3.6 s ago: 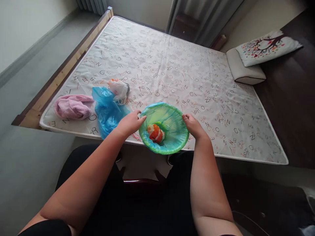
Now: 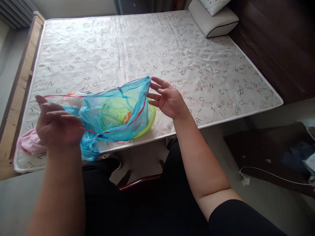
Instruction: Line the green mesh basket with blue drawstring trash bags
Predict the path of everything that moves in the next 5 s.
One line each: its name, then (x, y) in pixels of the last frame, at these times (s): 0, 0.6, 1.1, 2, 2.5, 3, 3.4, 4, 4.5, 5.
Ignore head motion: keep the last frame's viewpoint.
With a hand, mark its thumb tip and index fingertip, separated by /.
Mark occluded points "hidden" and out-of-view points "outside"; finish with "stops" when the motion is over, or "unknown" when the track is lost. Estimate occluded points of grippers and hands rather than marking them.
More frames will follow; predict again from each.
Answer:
blue drawstring bag with orange trash: (117, 111) (121, 117) (121, 110) (120, 114) (113, 119) (121, 117) (123, 126) (115, 127) (116, 127) (120, 127)
left hand: (43, 103)/(40, 98) (89, 109)/(99, 107) (62, 107)/(66, 110) (52, 114)/(62, 110) (30, 111)/(34, 108) (61, 104)/(50, 98) (110, 108)/(107, 96) (62, 94)/(75, 114) (48, 92)/(65, 98) (82, 98)/(102, 109)
right hand: (156, 87)/(152, 81) (137, 104)/(144, 109) (147, 90)/(152, 96) (145, 99)/(144, 100) (141, 104)/(151, 105) (161, 78)/(151, 76) (122, 106)/(111, 93) (122, 120)/(122, 115) (123, 117)/(122, 106) (116, 101)/(120, 103)

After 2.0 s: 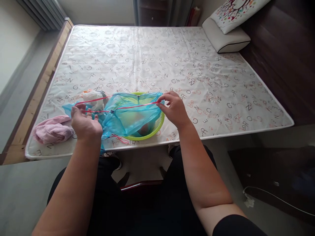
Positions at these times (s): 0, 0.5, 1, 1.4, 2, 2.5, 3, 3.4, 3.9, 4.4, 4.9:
blue drawstring bag with orange trash: (132, 115) (127, 119) (135, 118) (137, 126) (129, 127) (130, 127) (135, 127) (140, 128) (140, 133) (140, 127) (143, 129)
left hand: (73, 107)/(82, 105) (56, 103)/(60, 101) (83, 100)/(74, 94) (129, 109)/(127, 98) (93, 92)/(99, 110) (82, 90)/(94, 96) (110, 98)/(123, 109) (109, 102)/(130, 126) (119, 109)/(133, 135) (139, 121)/(140, 119) (148, 123)/(150, 119)
right hand: (157, 104)/(157, 104) (155, 109)/(164, 110) (181, 88)/(170, 84) (140, 108)/(131, 95) (135, 121)/(135, 116) (138, 119)/(136, 108) (135, 104)/(137, 105) (136, 97)/(140, 106) (131, 116)/(131, 118) (141, 100)/(148, 106) (136, 106)/(129, 112)

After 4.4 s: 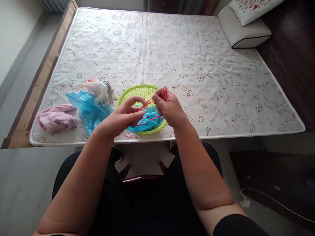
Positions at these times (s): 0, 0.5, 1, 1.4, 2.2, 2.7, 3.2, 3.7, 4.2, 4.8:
blue drawstring bag with orange trash: (148, 120) (151, 122) (152, 121) (149, 119) (146, 123) (145, 124) (146, 122) (148, 123) (149, 122) (145, 114)
left hand: (148, 114)/(148, 112) (157, 117)/(158, 113) (157, 113)/(158, 117) (144, 99)/(140, 101) (147, 100)/(141, 105) (151, 108)/(145, 109) (146, 108)/(144, 108) (147, 110)/(148, 110) (149, 114)/(149, 113) (128, 98)/(123, 102)
right hand: (151, 91)/(156, 99) (147, 96)/(137, 104) (153, 99)/(144, 99) (155, 99)/(155, 100) (141, 107)/(144, 98) (140, 109)/(144, 115) (146, 99)/(149, 106) (147, 101)/(150, 102) (157, 88)/(159, 96) (184, 83)/(182, 91)

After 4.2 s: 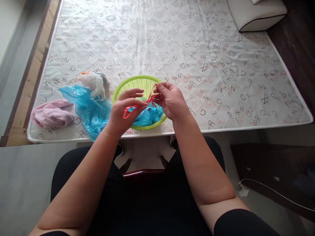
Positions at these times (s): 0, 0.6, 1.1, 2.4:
blue drawstring bag with orange trash: (147, 116) (143, 108) (142, 104) (142, 105)
left hand: (147, 108)/(147, 106) (123, 91)/(119, 96) (98, 80)/(107, 94) (99, 82)/(102, 93)
right hand: (155, 78)/(158, 87) (185, 72)/(182, 82) (192, 66)/(186, 77) (207, 66)/(205, 76)

